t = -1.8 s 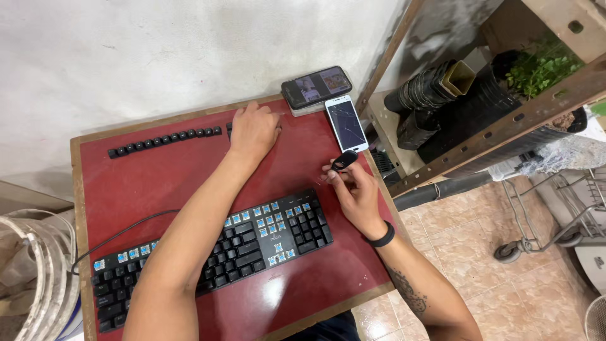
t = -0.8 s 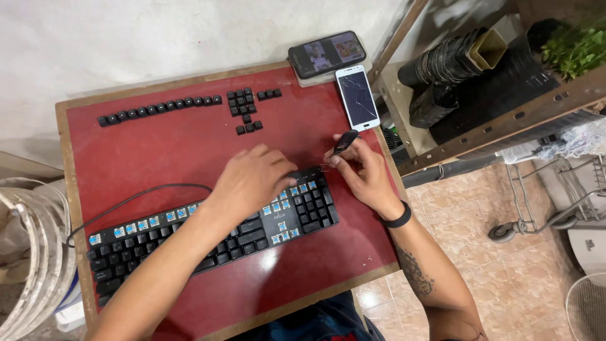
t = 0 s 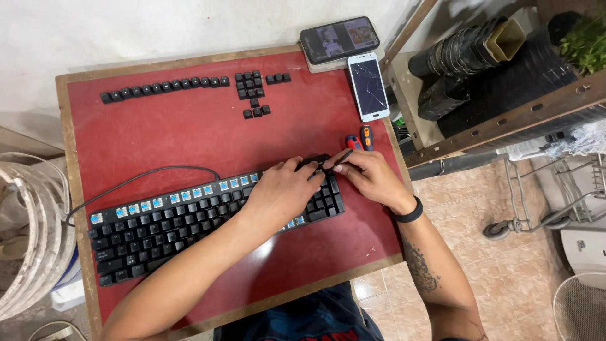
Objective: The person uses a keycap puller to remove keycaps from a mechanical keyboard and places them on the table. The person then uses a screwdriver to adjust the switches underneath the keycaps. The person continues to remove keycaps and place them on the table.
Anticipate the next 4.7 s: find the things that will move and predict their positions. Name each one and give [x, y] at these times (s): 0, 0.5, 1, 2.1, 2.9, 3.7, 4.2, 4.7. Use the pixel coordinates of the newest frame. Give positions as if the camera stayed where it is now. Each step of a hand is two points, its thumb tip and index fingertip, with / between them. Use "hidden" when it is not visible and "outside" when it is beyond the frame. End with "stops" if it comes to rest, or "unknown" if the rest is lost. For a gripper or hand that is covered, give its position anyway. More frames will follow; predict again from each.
black-handled wire keycap puller: [339, 158] [351, 146] [363, 136] [389, 132] [382, 133] [381, 133] [362, 137] [357, 140]
black keycap: [329, 165] [329, 161] [332, 163] [351, 148] [346, 151] [346, 152] [337, 157] [329, 154]
left hand: [315, 184]/[319, 176] [318, 182]/[319, 175] [329, 172]/[327, 161] [323, 170]/[323, 170] [325, 171]/[325, 169] [324, 172]/[322, 169] [334, 169]/[331, 152] [333, 152]/[325, 151]
right hand: [333, 165]/[327, 168] [341, 156]/[334, 157] [349, 151]/[343, 146] [373, 140]/[367, 137] [368, 142]/[360, 140] [366, 144]/[358, 141] [345, 148]/[343, 148] [342, 146]/[343, 148]

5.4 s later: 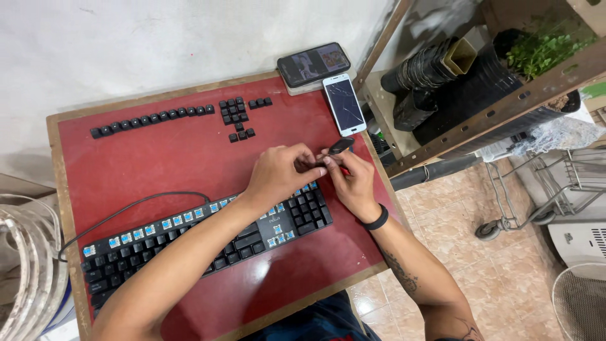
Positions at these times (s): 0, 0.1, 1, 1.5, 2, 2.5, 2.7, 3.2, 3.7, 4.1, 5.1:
black-handled wire keycap puller: [337, 148] [338, 147] [348, 141] [348, 140] [347, 141] [341, 155] [328, 164] [303, 193] [302, 201] [317, 182] [345, 162]
black keycap: [316, 163] [317, 164] [292, 123] [282, 106] [277, 99] stops
black keycap: hidden hidden [294, 204] [294, 204] [294, 204] [294, 204] [294, 204] [292, 202] [291, 200] [290, 199] [316, 184]
left hand: [323, 172]/[310, 164] [322, 171]/[310, 164] [285, 135]/[279, 137] [280, 111]/[275, 97] [276, 106]/[270, 96] [278, 178]/[276, 171] [277, 209]/[276, 202] [278, 214]/[275, 211] [277, 213]/[277, 212] [281, 213]/[280, 206] [289, 210]/[287, 203]
right hand: [327, 157]/[323, 154] [326, 156]/[322, 152] [335, 152]/[332, 147] [334, 153]/[331, 149] [334, 155]/[331, 149] [329, 162]/[327, 159] [319, 170]/[314, 169] [294, 201]/[293, 196] [297, 202]/[292, 201] [305, 190]/[305, 188] [337, 171]/[336, 165]

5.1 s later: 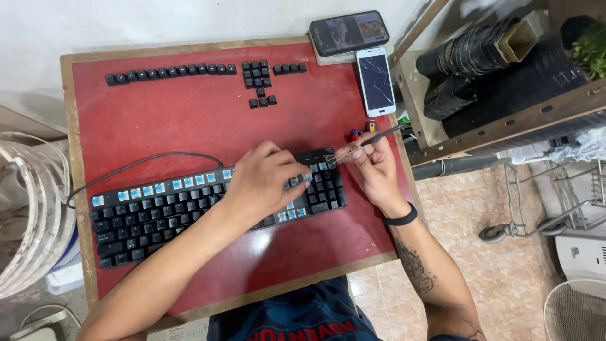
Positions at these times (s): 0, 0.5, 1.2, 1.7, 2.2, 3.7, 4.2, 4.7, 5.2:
black-handled wire keycap puller: [367, 142] [363, 143] [363, 142] [362, 141] [361, 141] [350, 153] [354, 149] [362, 140] [364, 142]
black keycap: [332, 162] [327, 159] [327, 157] [327, 158] [327, 158] [322, 156] [328, 151] [287, 136] [284, 108]
left hand: [302, 184]/[301, 177] [303, 178]/[298, 173] [296, 177]/[301, 178] [291, 176]/[300, 177] [295, 173]/[296, 176] [320, 163]/[314, 150] [326, 162]/[316, 157] [284, 130]/[277, 133] [290, 109]/[287, 105]
right hand: [358, 150]/[358, 144] [349, 152]/[350, 144] [350, 151]/[349, 145] [350, 151]/[348, 147] [349, 150]/[348, 145] [334, 153]/[336, 148] [337, 152]/[340, 148] [349, 144]/[350, 140] [350, 145]/[353, 140]

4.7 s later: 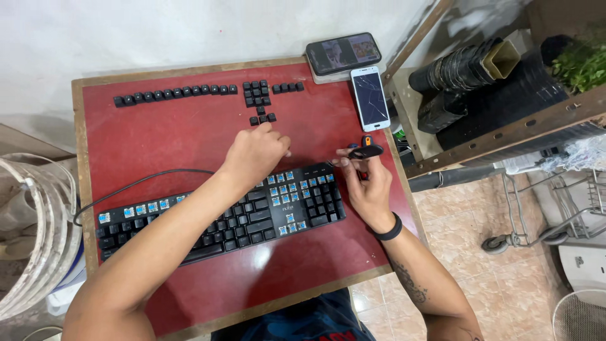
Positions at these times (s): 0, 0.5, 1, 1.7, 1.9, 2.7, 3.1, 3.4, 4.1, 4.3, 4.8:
black-handled wire keycap puller: [360, 153] [362, 155] [363, 156] [362, 156] [362, 152] [326, 186] [337, 178] [350, 168] [358, 168] [366, 161] [367, 157]
black keycap: [288, 152] [284, 124] [281, 101] stops
black keycap: [316, 191] [316, 191] [316, 191] [316, 191] [316, 191] [314, 186] [313, 183] [321, 190] [322, 188] [333, 180] [330, 173]
left hand: [285, 146]/[278, 148] [290, 125]/[288, 122] [280, 106]/[276, 97] [278, 106]/[266, 92] [277, 113]/[265, 104] [301, 197]/[302, 195] [302, 197]/[302, 192] [316, 199]/[310, 185] [318, 192]/[314, 184] [316, 195]/[314, 188] [315, 190]/[313, 182]
right hand: [347, 158]/[348, 154] [349, 159]/[351, 154] [349, 159]/[352, 154] [348, 159]/[350, 155] [350, 161]/[351, 152] [321, 190]/[317, 186] [327, 183]/[325, 180] [335, 179]/[334, 174] [345, 175]/[345, 170] [358, 165]/[358, 161] [357, 162]/[358, 156]

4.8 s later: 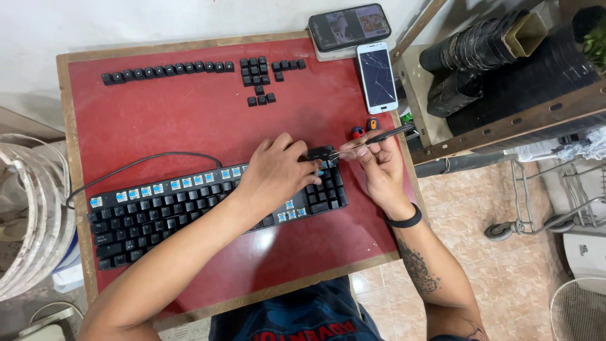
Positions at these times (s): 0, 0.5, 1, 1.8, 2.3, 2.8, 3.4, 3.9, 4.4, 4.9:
black-handled wire keycap puller: [371, 141] [372, 141] [371, 141] [369, 142] [358, 149] [358, 152] [357, 152] [371, 143] stops
black keycap: [331, 157] [330, 156] [330, 155] [328, 157] [324, 157] [328, 153] [326, 154] [291, 127] [297, 101] [287, 77]
left hand: [315, 175]/[313, 167] [316, 175]/[314, 172] [315, 167]/[313, 170] [314, 174]/[311, 145] [321, 172]/[319, 151] [327, 163]/[322, 144] [335, 167]/[323, 154] [290, 133]/[288, 126] [295, 106]/[292, 99] [286, 83]/[283, 76]
right hand: [360, 146]/[361, 140] [361, 147]/[362, 140] [360, 148]/[361, 143] [357, 149]/[358, 143] [344, 152]/[347, 146] [339, 150]/[344, 147] [341, 150]/[346, 147] [356, 144]/[358, 139] stops

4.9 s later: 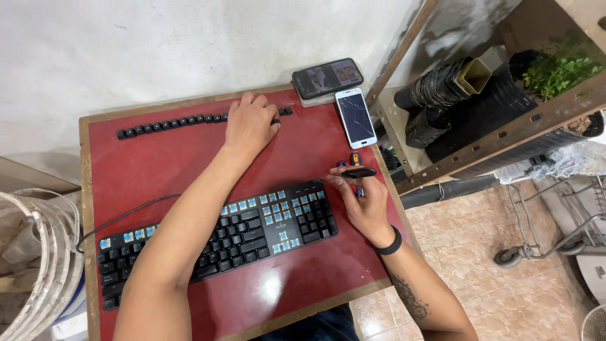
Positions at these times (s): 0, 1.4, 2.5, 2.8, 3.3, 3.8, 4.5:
black-handled wire keycap puller: [352, 173] [343, 167] [324, 197] [326, 196] [338, 193] [332, 184] [336, 183]
black keycap: [315, 206] [315, 206] hidden hidden [317, 196] [314, 195] [314, 191]
left hand: [276, 126]/[272, 120] [293, 211]/[291, 204] [289, 215]/[299, 211] [286, 215]/[299, 214] [287, 214]/[300, 210] [308, 203]/[308, 190] [321, 200]/[311, 189]
right hand: [338, 176]/[338, 171] [334, 179]/[336, 159] [318, 204]/[313, 200] [318, 200]/[314, 200] [324, 194]/[319, 195] [322, 193]/[326, 193] [322, 186]/[324, 185]

